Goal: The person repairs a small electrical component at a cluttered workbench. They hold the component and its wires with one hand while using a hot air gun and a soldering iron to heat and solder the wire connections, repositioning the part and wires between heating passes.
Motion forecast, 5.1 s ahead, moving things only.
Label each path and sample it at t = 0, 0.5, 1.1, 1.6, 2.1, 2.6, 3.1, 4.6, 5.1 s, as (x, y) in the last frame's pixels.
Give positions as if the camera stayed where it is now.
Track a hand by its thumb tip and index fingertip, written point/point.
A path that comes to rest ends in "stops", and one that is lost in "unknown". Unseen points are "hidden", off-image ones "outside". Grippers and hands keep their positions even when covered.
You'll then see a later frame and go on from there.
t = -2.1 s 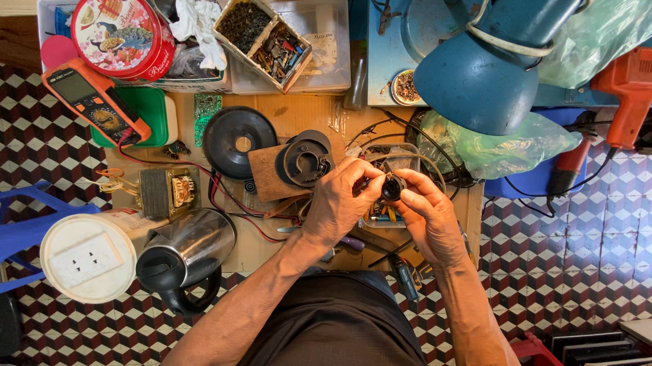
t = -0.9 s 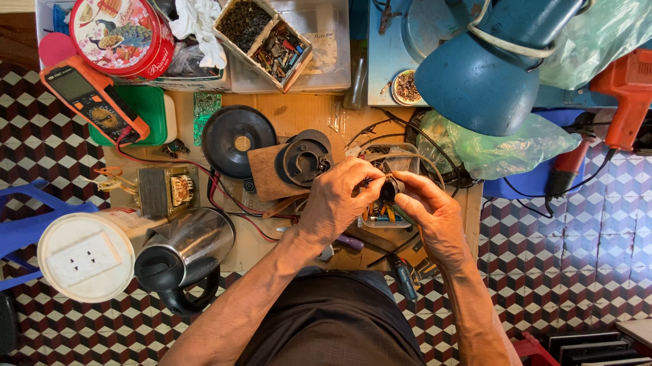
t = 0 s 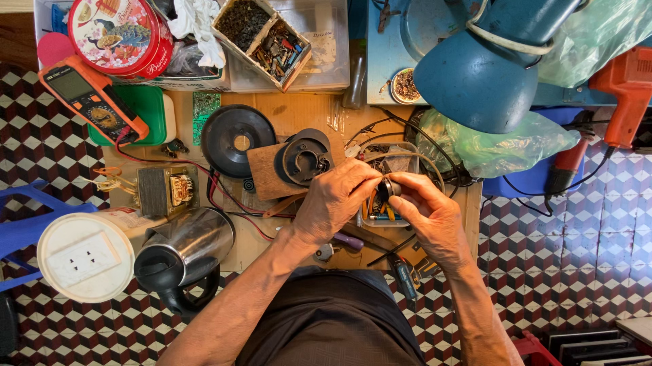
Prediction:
small round black connector with wires: (388, 188) (392, 189) (392, 191) (393, 194) (395, 197) (398, 196) (396, 193) (397, 195) (391, 207)
left hand: (376, 184)/(379, 175) (379, 185)/(380, 177) (377, 187)/(381, 177) (377, 190)/(382, 180) (382, 192)/(382, 185) (382, 193)/(384, 186) (381, 192)/(381, 186) (382, 193)/(382, 187) (380, 209)/(380, 195)
right hand: (393, 203)/(393, 176) (398, 203)/(397, 175) (401, 205)/(403, 178) (406, 206)/(401, 182) (401, 212)/(395, 185) (396, 214)/(396, 185) (395, 211)/(394, 182) (399, 211)/(393, 186) (397, 224)/(403, 182)

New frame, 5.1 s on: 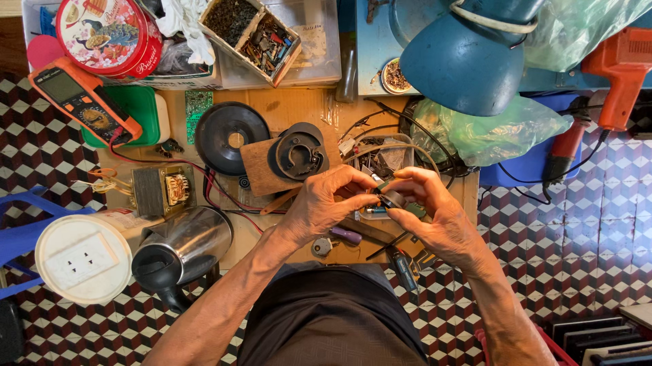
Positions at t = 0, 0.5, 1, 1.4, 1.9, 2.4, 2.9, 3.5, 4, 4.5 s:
small round black connector with wires: (385, 199) (392, 200) (390, 184) (386, 179) (385, 169) (380, 157) (376, 159) (375, 157) (375, 157) (375, 142)
left hand: (373, 202)/(373, 188) (372, 205)/(381, 191) (371, 188)/(371, 182) (370, 180)/(372, 180) (369, 169)/(369, 173) (358, 159)/(366, 160) (358, 160)/(362, 161) (356, 153)/(363, 158) (356, 160)/(362, 162) (352, 169)/(360, 167)
right hand: (391, 216)/(396, 174) (396, 211)/(401, 173) (395, 174)/(390, 169) (392, 165)/(389, 165) (392, 154)/(389, 155) (386, 141)/(383, 143) (383, 142)/(379, 144) (382, 139)/(378, 141) (381, 146)/(377, 149) (434, 139)/(428, 130)

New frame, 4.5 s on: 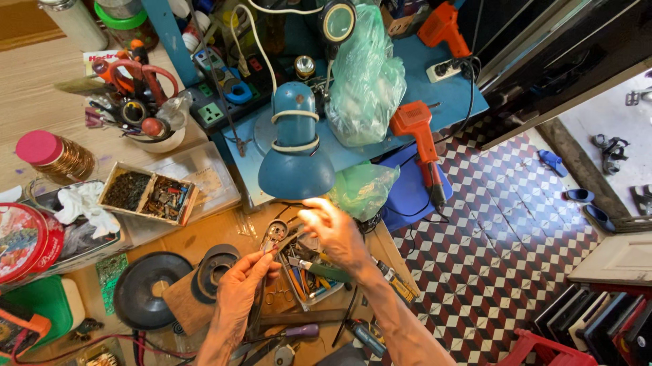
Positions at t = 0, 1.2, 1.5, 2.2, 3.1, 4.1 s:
small round black connector with wires: (277, 231) (256, 212) (260, 214) (239, 223) (227, 231) (226, 234)
orange soldering gun: (415, 124) (395, 222) (333, 201) (324, 214) (336, 214) (338, 206)
left hand: (266, 260)/(274, 255) (246, 235)/(256, 233) (249, 235)/(260, 229) (222, 230)/(241, 229) (215, 230)/(234, 237) (211, 232)/(232, 234)
right hand: (310, 212)/(306, 207) (366, 233)/(367, 225) (311, 216)/(319, 205) (309, 227)/(309, 208) (315, 230)/(323, 217) (315, 217)/(318, 215)

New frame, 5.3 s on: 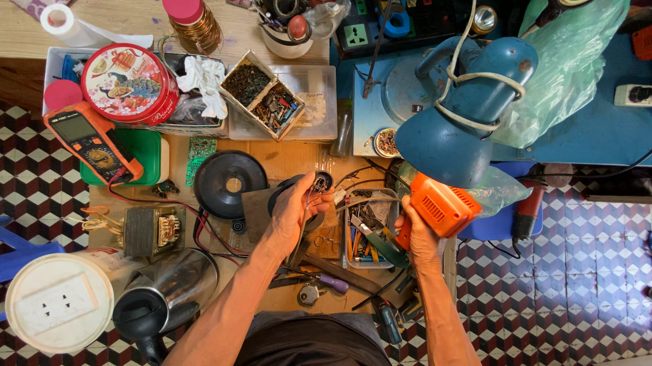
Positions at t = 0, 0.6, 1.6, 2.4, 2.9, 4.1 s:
orange soldering gun: (440, 206) (430, 205) (427, 207) (410, 215) (418, 218) (427, 212)
right hand: (407, 201)/(406, 200) (397, 207)/(408, 196) (393, 209)/(399, 202) (388, 214)/(397, 204) (389, 223)/(411, 209) (392, 205)/(394, 204)

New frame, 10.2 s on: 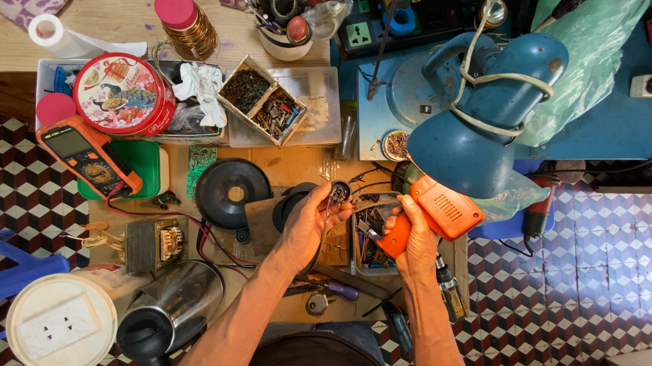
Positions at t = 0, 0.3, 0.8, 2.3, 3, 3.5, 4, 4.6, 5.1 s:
orange soldering gun: (442, 209) (442, 210) (442, 210) (439, 227) (431, 209) (439, 212) (435, 209) stops

